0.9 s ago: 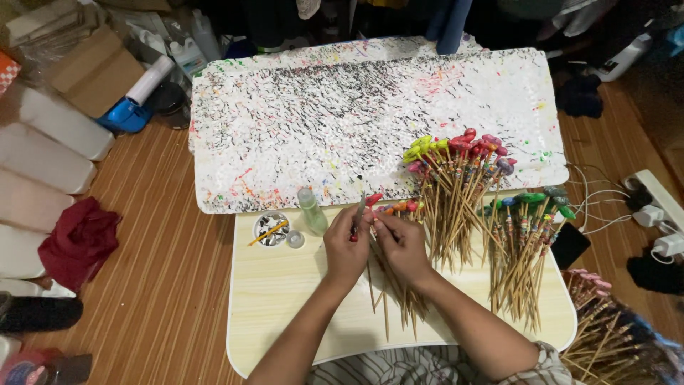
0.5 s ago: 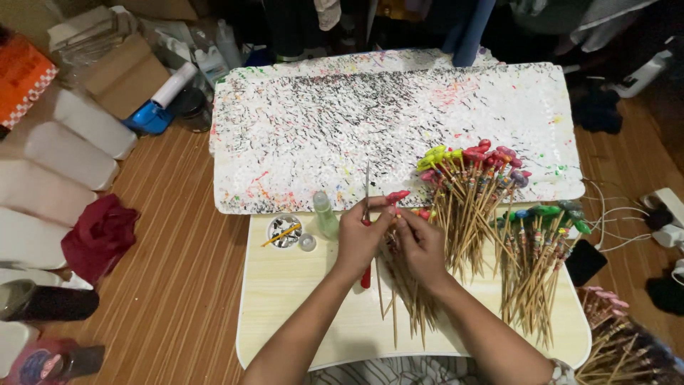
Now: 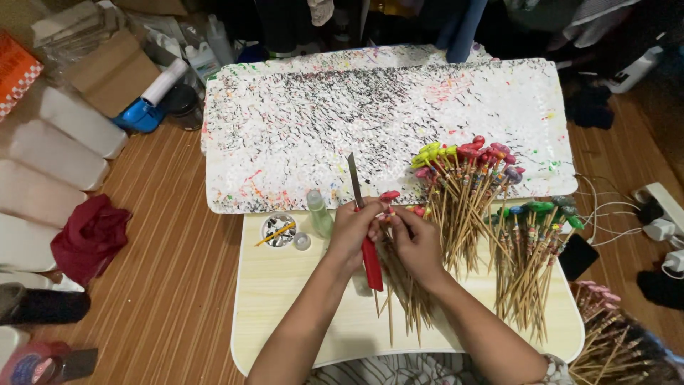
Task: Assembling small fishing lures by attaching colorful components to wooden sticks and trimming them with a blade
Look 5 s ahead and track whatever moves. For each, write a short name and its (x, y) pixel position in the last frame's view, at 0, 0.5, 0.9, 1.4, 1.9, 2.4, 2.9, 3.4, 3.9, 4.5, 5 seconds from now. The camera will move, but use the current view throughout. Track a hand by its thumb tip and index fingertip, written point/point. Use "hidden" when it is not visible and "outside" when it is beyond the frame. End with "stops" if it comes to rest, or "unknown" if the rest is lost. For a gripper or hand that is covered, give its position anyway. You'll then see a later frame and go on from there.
red-handled knife: (362, 221) (370, 220) (392, 212) (367, 213) (358, 217) (350, 214) (351, 213) (350, 212) (383, 180) (412, 172) (404, 174)
wooden stick lure with pinkish-red head: (389, 219) (391, 217) (409, 215) (412, 209) (413, 208) (384, 244) (385, 258) (383, 264) hidden hidden hidden
left hand: (384, 206)/(383, 207) (386, 205)/(387, 209) (397, 219)/(394, 213) (377, 208)/(371, 192) (367, 221)/(362, 215) (358, 218)/(352, 212) (359, 218)/(354, 212) (362, 219)/(359, 214) (400, 187)/(401, 187) (429, 182)/(426, 179) (419, 186)/(418, 187)
right hand: (392, 219)/(386, 209) (397, 215)/(395, 205) (409, 205)/(408, 204) (412, 201)/(405, 197) (408, 202)/(406, 197) (382, 235)/(382, 231) (378, 244)/(381, 245) (381, 240)/(381, 232) (458, 184)/(465, 176) (461, 182)/(473, 178) (466, 178)/(471, 176)

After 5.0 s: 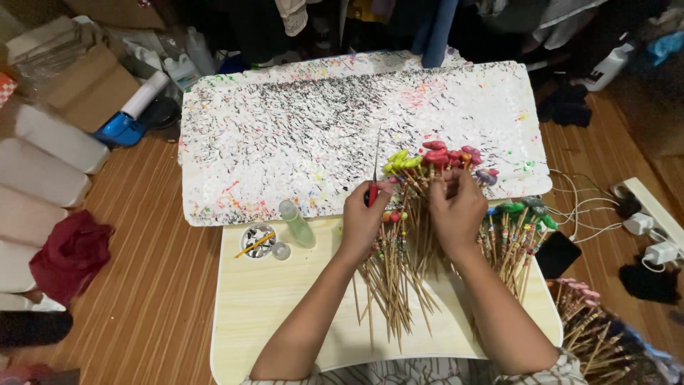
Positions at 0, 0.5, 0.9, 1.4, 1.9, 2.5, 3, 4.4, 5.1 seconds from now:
red-handled knife: (375, 180) (360, 184) (341, 215) (339, 224) (339, 230) (343, 232) (341, 232) stops
wooden stick lure with pinkish-red head: (440, 184) (434, 188) (409, 204) (371, 224) (367, 227) stops
left hand: (390, 191)/(390, 192) (376, 195)/(377, 196) (362, 212)/(356, 198) (339, 227)/(343, 212) (341, 234)/(342, 207) (341, 236)/(344, 213) (340, 237)/(344, 213) (341, 239)/(343, 214) (335, 238)/(346, 205)
right hand: (437, 181)/(442, 179) (431, 181)/(434, 178) (402, 195)/(398, 194) (369, 210)/(363, 213) (373, 225)/(365, 224) (372, 226)/(360, 222) (373, 227)/(360, 224) (363, 230)/(357, 234) (373, 224)/(366, 231)

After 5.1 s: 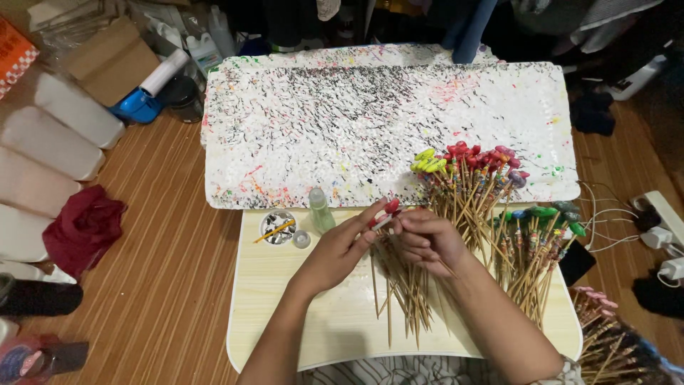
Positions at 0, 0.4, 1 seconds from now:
right hand: (405, 222)/(398, 229) (387, 229)/(382, 233) (401, 223)/(395, 230)

